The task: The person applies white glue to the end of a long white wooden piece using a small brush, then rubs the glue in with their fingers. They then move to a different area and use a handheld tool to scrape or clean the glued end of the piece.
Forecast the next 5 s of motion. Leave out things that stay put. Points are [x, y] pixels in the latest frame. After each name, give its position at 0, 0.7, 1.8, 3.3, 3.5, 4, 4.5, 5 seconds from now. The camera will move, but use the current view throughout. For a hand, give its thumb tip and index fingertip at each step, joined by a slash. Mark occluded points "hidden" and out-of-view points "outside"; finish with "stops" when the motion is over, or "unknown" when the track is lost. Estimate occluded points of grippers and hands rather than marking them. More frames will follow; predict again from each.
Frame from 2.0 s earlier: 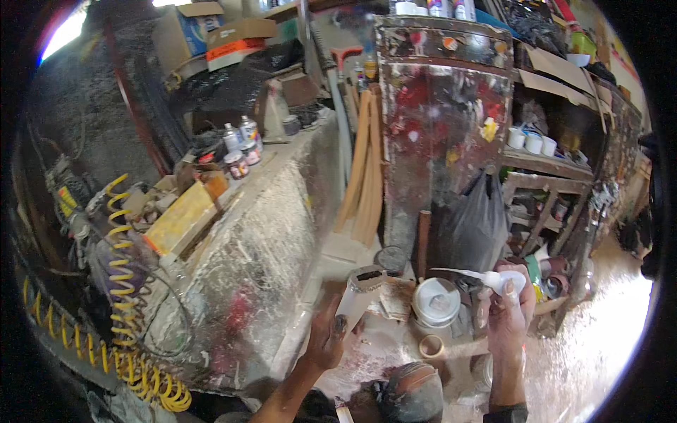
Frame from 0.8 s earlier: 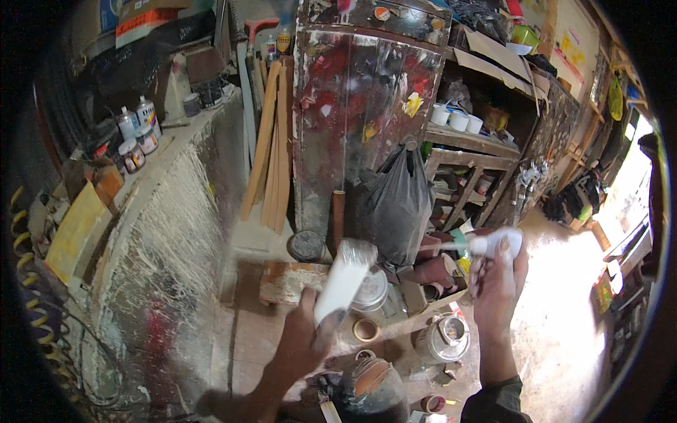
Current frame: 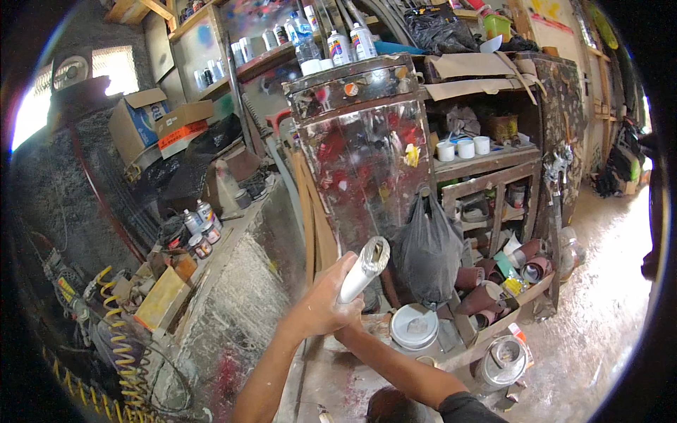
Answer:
long curved white wooden piece: [358, 277] [328, 350] [316, 322] [301, 323] stops
white glue squeeze bottle with thin nozzle: [372, 279] [320, 279] [430, 390] [404, 391] [404, 391] [405, 390] [404, 389] [407, 401]
left hand: [355, 299]/[356, 262] [314, 331]/[322, 324] [316, 317]/[326, 312] [299, 319]/[312, 313] stops
right hand: [344, 275]/[337, 274] [323, 282]/[315, 281] [448, 377]/[440, 380] [400, 398]/[425, 383] [399, 397]/[423, 382] [400, 394]/[423, 381] [400, 392]/[420, 382] [398, 407]/[428, 397]

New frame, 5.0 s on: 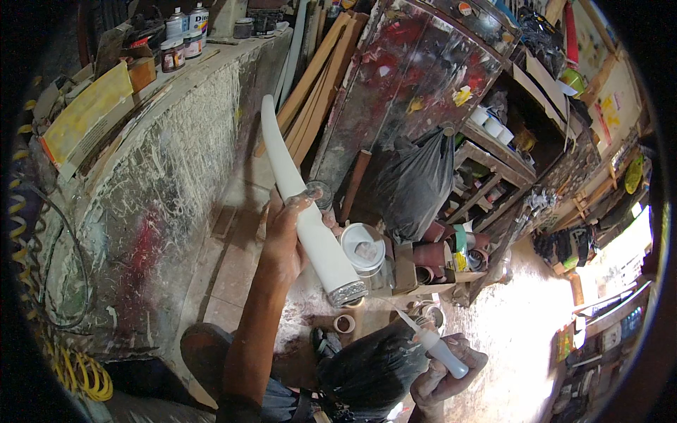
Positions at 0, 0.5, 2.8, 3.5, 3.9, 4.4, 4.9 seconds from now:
long curved white wooden piece: [299, 201] [297, 202] [316, 183] [325, 158] [332, 175] [321, 197] [341, 204]
left hand: [306, 197]/[315, 194] [304, 197]/[304, 194] [309, 153]/[319, 165] [318, 128]/[323, 139] [345, 168]/[342, 170] [332, 201]/[328, 201] [353, 203]/[350, 203]
right hand: [439, 357]/[457, 348] [441, 359]/[457, 347] [375, 319]/[384, 316] [332, 322]/[333, 320] [330, 323]/[332, 317] [370, 319]/[368, 318] [413, 288]/[419, 282]

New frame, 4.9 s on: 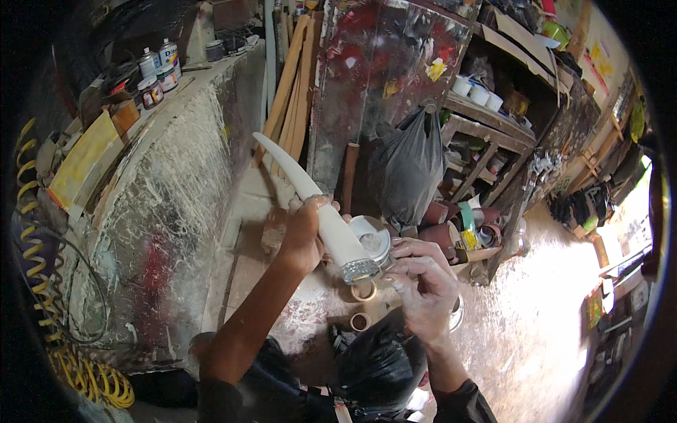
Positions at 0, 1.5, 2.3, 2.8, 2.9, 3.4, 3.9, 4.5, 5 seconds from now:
long curved white wooden piece: [316, 201] [290, 197] [269, 193] [281, 190] [287, 192] [295, 193] [300, 198] [295, 193] [293, 192]
left hand: [326, 198]/[327, 198] [299, 194]/[301, 195] [276, 172]/[281, 168] [287, 178]/[288, 173] [292, 180]/[294, 177] [302, 189]/[306, 190] [311, 195]/[312, 196] [302, 182]/[304, 185] [299, 180]/[302, 182]
right hand: [388, 275]/[392, 268] [339, 304]/[350, 280] [382, 334]/[385, 328] [353, 327]/[355, 323] [353, 326]/[354, 325] [396, 284]/[402, 285] [364, 294]/[363, 284] [395, 291]/[406, 291] [367, 302]/[382, 305]

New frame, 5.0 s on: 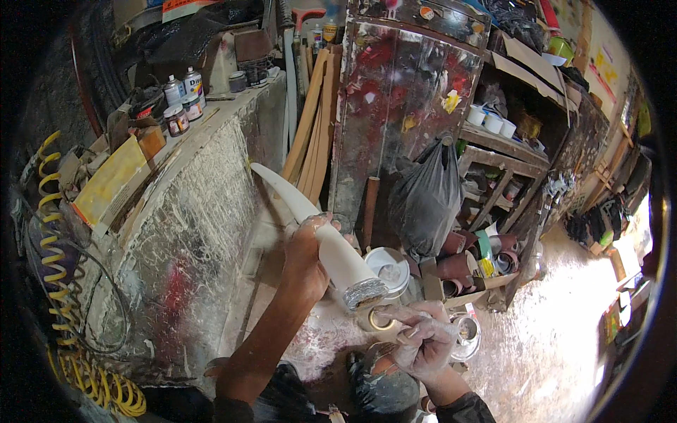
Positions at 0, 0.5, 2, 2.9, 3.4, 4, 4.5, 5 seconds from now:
long curved white wooden piece: [319, 227] [319, 226] [312, 218] [303, 214] [339, 222] [340, 227] [346, 233] [341, 229]
blade tool with wrapped handle: [339, 276] [339, 276] [339, 276] [393, 290] [480, 305] [471, 307] [449, 320] [423, 320]
left hand: [325, 217]/[327, 218] [321, 217]/[325, 217] [317, 207]/[317, 205] [307, 208]/[312, 211] [342, 216]/[348, 218] [345, 223]/[348, 221] [353, 224]/[349, 219] [343, 220]/[341, 215]
right hand: [387, 330]/[401, 332] [443, 279]/[422, 285] [353, 286]/[357, 281] [325, 273]/[324, 270] [473, 309]/[500, 296] [455, 305]/[476, 301] [425, 312]/[460, 311] [398, 306]/[441, 304]

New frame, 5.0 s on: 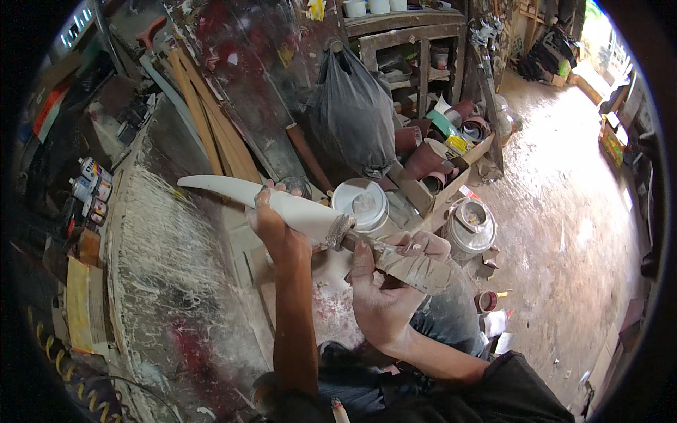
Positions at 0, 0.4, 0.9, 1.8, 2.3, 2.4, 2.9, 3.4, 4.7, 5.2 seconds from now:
long curved white wooden piece: [270, 201] [263, 202] [245, 198] [255, 197] [259, 194] [261, 194] [255, 197] stops
white glue squeeze bottle with thin nozzle: hidden hidden hidden [436, 275] [427, 229] [429, 216] [462, 227] [445, 231] [428, 236] [429, 237]
blade tool with wrapped handle: [389, 260] [486, 230] [384, 302] [346, 322] stops
left hand: [262, 192]/[265, 187] [256, 195]/[261, 186] [245, 189]/[252, 187] [252, 179]/[256, 177] [263, 188]/[269, 184] [262, 186]/[269, 181] stops
right hand: [364, 250]/[408, 224] [471, 225]/[498, 203] [379, 296]/[376, 287] [429, 276]/[436, 270] [419, 228]/[419, 223] [427, 231]/[427, 218] [468, 245]/[484, 210] [444, 243]/[453, 214] [426, 247]/[432, 222] [428, 245]/[433, 221]

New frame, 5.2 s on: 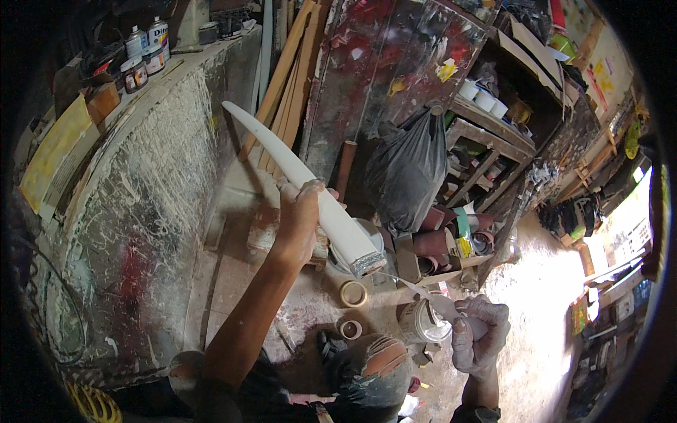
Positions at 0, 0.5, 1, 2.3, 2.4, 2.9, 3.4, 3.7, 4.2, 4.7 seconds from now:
long curved white wooden piece: [309, 183] [308, 183] [306, 187] [306, 187] [306, 187] [305, 187] [304, 187] [305, 186] [305, 186] [296, 168]
left hand: [320, 181]/[319, 180] [320, 181]/[317, 179] [316, 184]/[309, 181] [315, 182]/[315, 183] [315, 182]/[315, 183] [314, 181]/[312, 180] [315, 181]/[316, 180] [314, 180]/[316, 180] [314, 179]/[315, 179] [303, 157]/[305, 159]

